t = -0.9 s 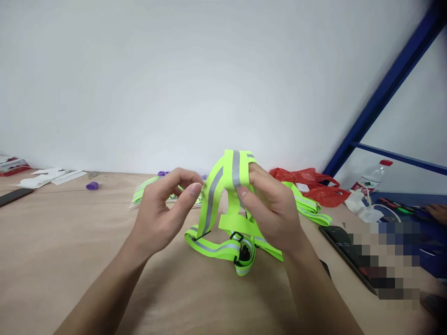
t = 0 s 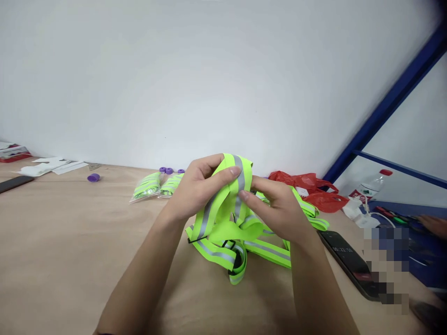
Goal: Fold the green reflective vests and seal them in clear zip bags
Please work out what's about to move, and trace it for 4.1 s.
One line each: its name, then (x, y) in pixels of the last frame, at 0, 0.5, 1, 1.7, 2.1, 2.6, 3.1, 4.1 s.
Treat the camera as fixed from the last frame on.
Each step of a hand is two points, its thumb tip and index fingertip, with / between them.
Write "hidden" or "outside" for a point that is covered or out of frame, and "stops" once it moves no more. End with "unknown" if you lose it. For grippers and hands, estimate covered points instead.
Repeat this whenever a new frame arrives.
green reflective strap vest: (225, 212) (211, 202) (210, 199) (211, 206) (223, 201) (258, 213) (260, 214) (239, 202)
left hand: (242, 166)/(236, 178) (201, 139)/(194, 157) (199, 139)/(190, 156) (203, 139)/(203, 152) (196, 136)/(195, 148) (226, 181)/(218, 183) (267, 189)/(262, 162) (240, 168)/(232, 173)
right hand: (238, 192)/(234, 200) (229, 217)/(228, 206) (242, 190)/(243, 197) unknown

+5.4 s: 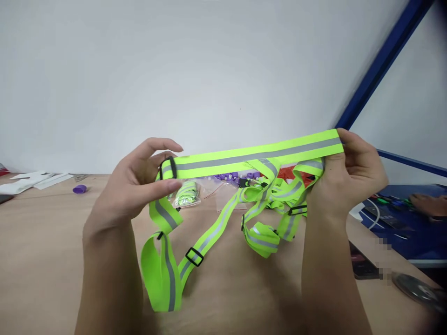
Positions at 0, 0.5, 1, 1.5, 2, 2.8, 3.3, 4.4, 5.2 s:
green reflective strap vest: (255, 177) (235, 178) (233, 179) (220, 181) (202, 193) (226, 180) (222, 188) (208, 190) (214, 188)
left hand: (184, 181)/(180, 150) (171, 145)/(158, 131) (166, 147)/(155, 131) (159, 144)/(143, 128) (142, 141)/(126, 124) (138, 136)/(149, 138) (135, 129)/(149, 137) (108, 128)/(120, 130) (113, 129)/(122, 129)
right hand: (325, 139)/(333, 129) (289, 157)/(288, 153) (281, 157)/(282, 160) (262, 167)/(270, 165) (250, 195)/(258, 193) (285, 160)/(285, 159) (275, 169)/(279, 175) (256, 177)/(256, 168) (262, 170)/(266, 166)

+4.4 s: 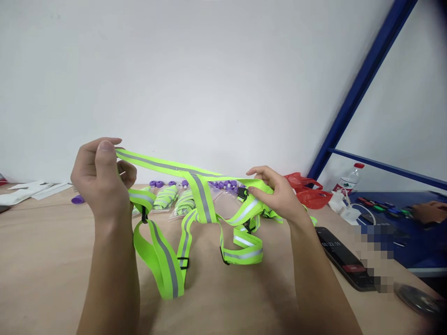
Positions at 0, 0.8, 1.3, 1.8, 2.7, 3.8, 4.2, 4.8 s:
green reflective strap vest: (203, 200) (208, 198) (209, 195) (204, 203) (228, 206) (229, 213) (224, 201) (224, 204)
left hand: (111, 144)/(122, 146) (116, 146)/(124, 145) (123, 146)/(127, 145) (116, 149)/(119, 144) (187, 174)/(183, 179) (232, 197)/(223, 203) (209, 183)/(208, 185) (213, 190)/(218, 191)
right hand: (249, 186)/(249, 178) (254, 180)/(258, 176) (249, 180)/(263, 187) (242, 188)/(256, 200) (275, 159)/(264, 188) (269, 161)/(258, 192) (270, 159)/(262, 187) (275, 160)/(257, 178)

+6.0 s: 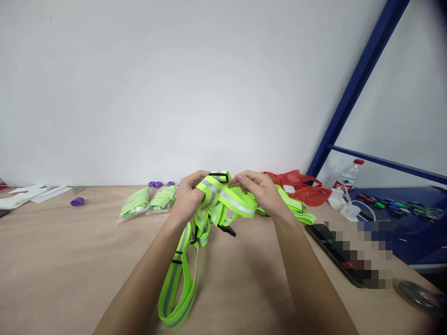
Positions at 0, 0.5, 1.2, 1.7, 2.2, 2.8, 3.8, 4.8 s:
green reflective strap vest: (212, 209) (216, 209) (214, 213) (214, 216) (214, 218) (220, 224) (208, 210) (195, 215)
left hand: (211, 188)/(217, 180) (220, 185)/(221, 181) (217, 191)/(217, 188) (220, 201)/(224, 205) (224, 196)/(222, 207) (232, 224)/(230, 239) (196, 204)/(196, 207) (174, 202)/(173, 206)
right hand: (236, 176)/(233, 184) (231, 187)/(234, 187) (233, 190)/(242, 200) (236, 177)/(241, 191) (235, 175)/(238, 184) (246, 166)/(248, 173) (270, 164)/(268, 163) (252, 174)/(253, 179)

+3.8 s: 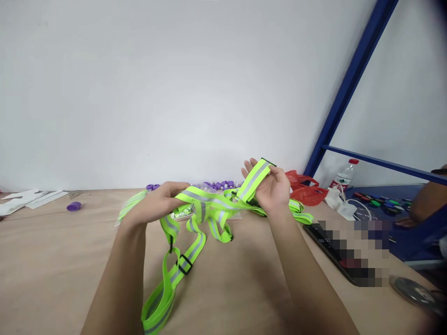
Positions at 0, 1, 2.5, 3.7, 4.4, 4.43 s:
green reflective strap vest: (206, 212) (194, 218) (219, 252) (219, 247) (208, 239) (208, 239)
left hand: (194, 206)/(194, 209) (172, 205)/(171, 209) (205, 285)/(212, 270) (198, 203)/(196, 207) (205, 184)/(197, 184) (208, 186)/(199, 185)
right hand: (267, 166)/(265, 164) (249, 176)/(250, 180) (232, 181)/(231, 172) (264, 177)/(259, 159) (253, 203)/(251, 204) (249, 203)/(248, 207)

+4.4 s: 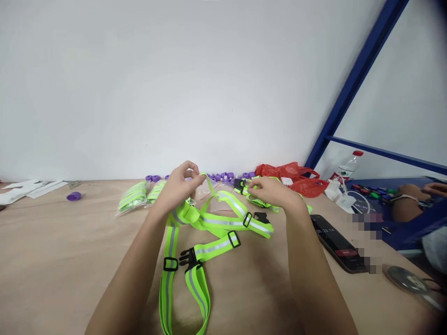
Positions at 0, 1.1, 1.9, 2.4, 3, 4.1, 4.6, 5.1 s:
green reflective strap vest: (206, 228) (197, 216) (195, 228) (194, 223) (204, 243) (230, 210) (218, 210) (212, 213)
left hand: (206, 176)/(198, 175) (185, 170)/(178, 169) (204, 172)/(196, 172) (178, 156)/(164, 157) (237, 206)/(224, 192) (216, 187)/(214, 172) (204, 174)/(199, 175) (204, 180)/(200, 193)
right hand: (249, 194)/(248, 197) (224, 207)/(233, 212) (222, 199)/(207, 210) (241, 201)/(238, 206) (220, 189)/(222, 194) (293, 145)/(281, 164) (279, 150)/(275, 167) (265, 159)/(265, 177)

